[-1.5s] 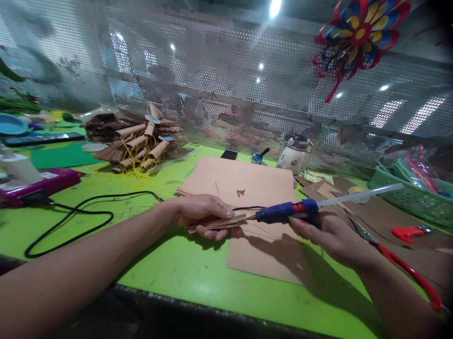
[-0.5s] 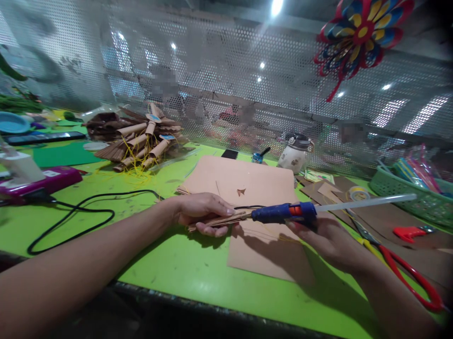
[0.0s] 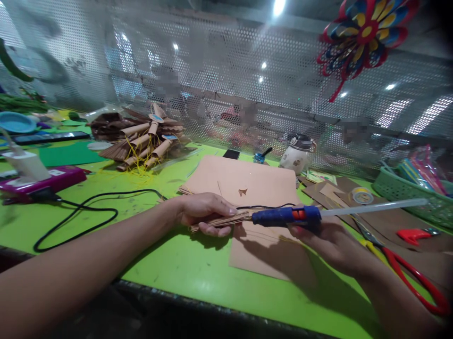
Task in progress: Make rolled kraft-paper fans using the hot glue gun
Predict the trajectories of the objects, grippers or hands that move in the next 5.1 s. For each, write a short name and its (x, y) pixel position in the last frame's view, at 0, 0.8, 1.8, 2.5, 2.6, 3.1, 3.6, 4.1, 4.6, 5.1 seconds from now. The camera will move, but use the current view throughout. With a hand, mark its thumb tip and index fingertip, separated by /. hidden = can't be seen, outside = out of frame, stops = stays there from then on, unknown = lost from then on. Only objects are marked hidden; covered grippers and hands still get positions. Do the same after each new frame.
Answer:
blue hot glue gun: (293, 217) (293, 211) (298, 207) (297, 208) stops
pleated kraft-paper bundle: (222, 222) (222, 221) (234, 212) (241, 211) stops
left hand: (234, 213)/(241, 231) (235, 213)/(242, 227) (249, 216)/(238, 224) (242, 214)/(236, 220) (241, 214)/(237, 220) (241, 215)/(236, 221) (240, 216)/(236, 223) stops
right hand: (291, 230)/(297, 241) (291, 224)/(296, 237) (295, 220)/(298, 232) (295, 221)/(302, 239) (294, 222)/(301, 239) (297, 223)/(305, 240) (296, 222)/(298, 235) (292, 224)/(295, 237) (294, 220)/(297, 233) (293, 219)/(292, 229)

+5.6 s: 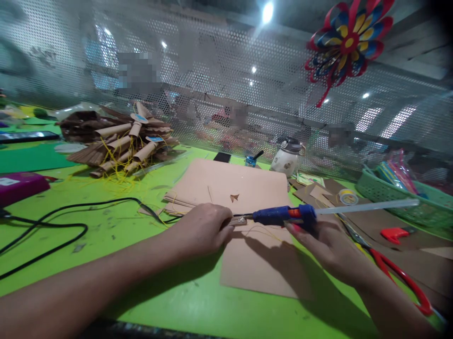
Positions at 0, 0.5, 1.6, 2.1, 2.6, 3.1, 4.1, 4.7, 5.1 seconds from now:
blue hot glue gun: (290, 216) (291, 215) (288, 216) (289, 217) (292, 216) (294, 217) (287, 216) (299, 217) (302, 222)
pleated kraft-paper bundle: (236, 221) (236, 220) (235, 219) (234, 220) (234, 227) (235, 227) (233, 227) (217, 240) (217, 243)
thin yellow string: (265, 234) (265, 233) (263, 232) (264, 233) (263, 240) (264, 238) (264, 239) (269, 251) (270, 255)
left hand: (233, 225)/(226, 236) (231, 225)/(224, 235) (233, 225)/(226, 234) (233, 226)/(227, 235) (240, 233)/(230, 243) (235, 234)/(230, 240) (240, 234)/(228, 244) (236, 239)/(240, 249) (235, 244)/(234, 255)
right hand: (288, 229)/(289, 239) (291, 229)/(297, 244) (289, 230)/(292, 242) (288, 230)/(293, 245) (292, 229)/(293, 243) (293, 231)/(297, 246) (286, 228)/(285, 242) (298, 229)/(294, 244) (303, 234)/(295, 247)

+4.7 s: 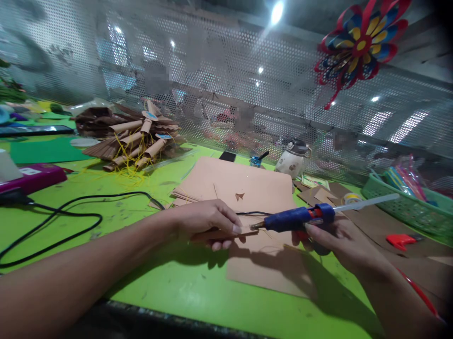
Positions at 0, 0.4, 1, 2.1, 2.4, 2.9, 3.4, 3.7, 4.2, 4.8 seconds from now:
blue hot glue gun: (305, 218) (307, 222) (306, 217) (305, 210) (305, 212) (311, 210) (313, 210) stops
pleated kraft-paper bundle: (224, 235) (224, 238) (225, 238) (246, 219) (248, 217) stops
thin yellow string: (275, 249) (276, 252) (277, 251) (275, 237) stops
left hand: (243, 235)/(246, 245) (242, 240)/(240, 250) (242, 238)/(241, 249) (237, 225)/(236, 228) (232, 223)/(235, 223) (233, 218)/(236, 218) (234, 220)/(239, 219) (233, 219)/(238, 221) stops
right hand: (304, 228)/(299, 243) (309, 233)/(300, 246) (306, 227)/(300, 241) (301, 223)/(294, 233) (302, 224)/(295, 235) (308, 221)/(303, 238) (310, 222)/(310, 240) (311, 222)/(311, 240) (311, 222)/(306, 235) (309, 224)/(305, 233)

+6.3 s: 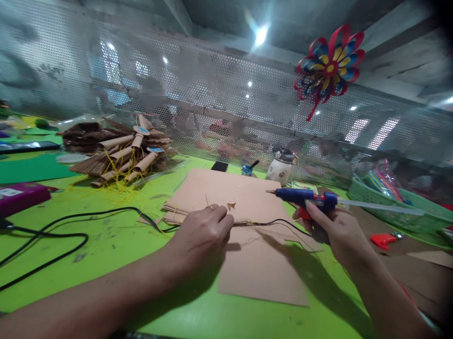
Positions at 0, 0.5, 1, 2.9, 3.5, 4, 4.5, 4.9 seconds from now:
blue hot glue gun: (310, 199) (311, 198) (279, 179) (250, 185) stops
pleated kraft-paper bundle: (239, 223) (243, 230) (247, 247) (226, 264) (227, 267) (226, 268) (225, 271) (225, 274)
thin yellow string: (266, 242) (268, 246) hidden (270, 275) (276, 276) (255, 275) (250, 275) (248, 277)
left hand: (225, 233)/(225, 234) (233, 234)/(232, 238) (237, 251)/(236, 254) (227, 267)/(224, 265) (224, 268)/(218, 270) (223, 269)/(217, 272) (222, 272)/(212, 276) (220, 274)/(211, 280)
right hand: (306, 206)/(299, 219) (302, 203)/(299, 206) (275, 185)/(275, 181) (317, 285)/(305, 284) (334, 281)/(325, 277) (278, 303)/(279, 308) (273, 306)/(271, 309) (265, 308)/(263, 308)

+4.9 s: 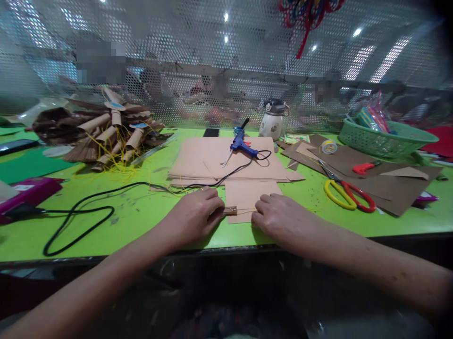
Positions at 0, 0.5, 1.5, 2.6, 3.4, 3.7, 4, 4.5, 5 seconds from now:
small kraft-paper sheet: (251, 200) (251, 200) (249, 195) (255, 197) (257, 195) (257, 194) (255, 193) (253, 190) (246, 191)
left hand: (225, 211)/(219, 217) (226, 213)/(220, 220) (226, 217)/(223, 219) (231, 211)/(226, 215) (233, 209)/(228, 215) (232, 208)/(226, 215) (232, 208)/(226, 213) stops
right hand: (262, 225)/(260, 225) (257, 225)/(253, 224) (256, 213)/(256, 220) (268, 207)/(271, 214) (279, 208)/(277, 211) (273, 205)/(278, 212) (276, 203)/(285, 209) (273, 206)/(266, 208) (246, 205)/(246, 209)

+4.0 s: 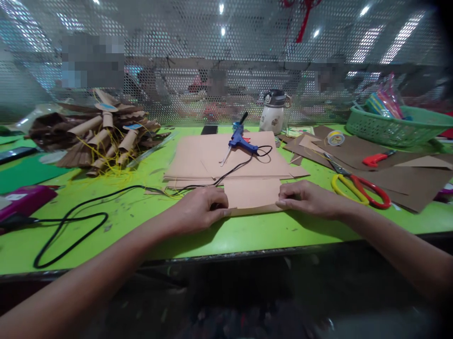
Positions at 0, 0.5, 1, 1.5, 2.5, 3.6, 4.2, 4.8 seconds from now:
small kraft-paper sheet: (253, 195) (252, 195) (245, 193) (245, 191) (241, 192) (243, 191) (243, 189) (237, 190)
left hand: (230, 210)/(224, 216) (230, 209)/(226, 215) (227, 210)/(224, 213) (227, 212)/(226, 216) (231, 212)/(233, 208) (226, 209)/(225, 209) (224, 208)/(228, 197) (220, 201)/(225, 195)
right hand: (278, 203)/(288, 209) (275, 207)/(268, 209) (246, 207)/(246, 210) (242, 207)/(239, 209) (245, 203)/(245, 204) (246, 209)/(243, 213) (246, 201)/(239, 205) (245, 197)/(236, 202)

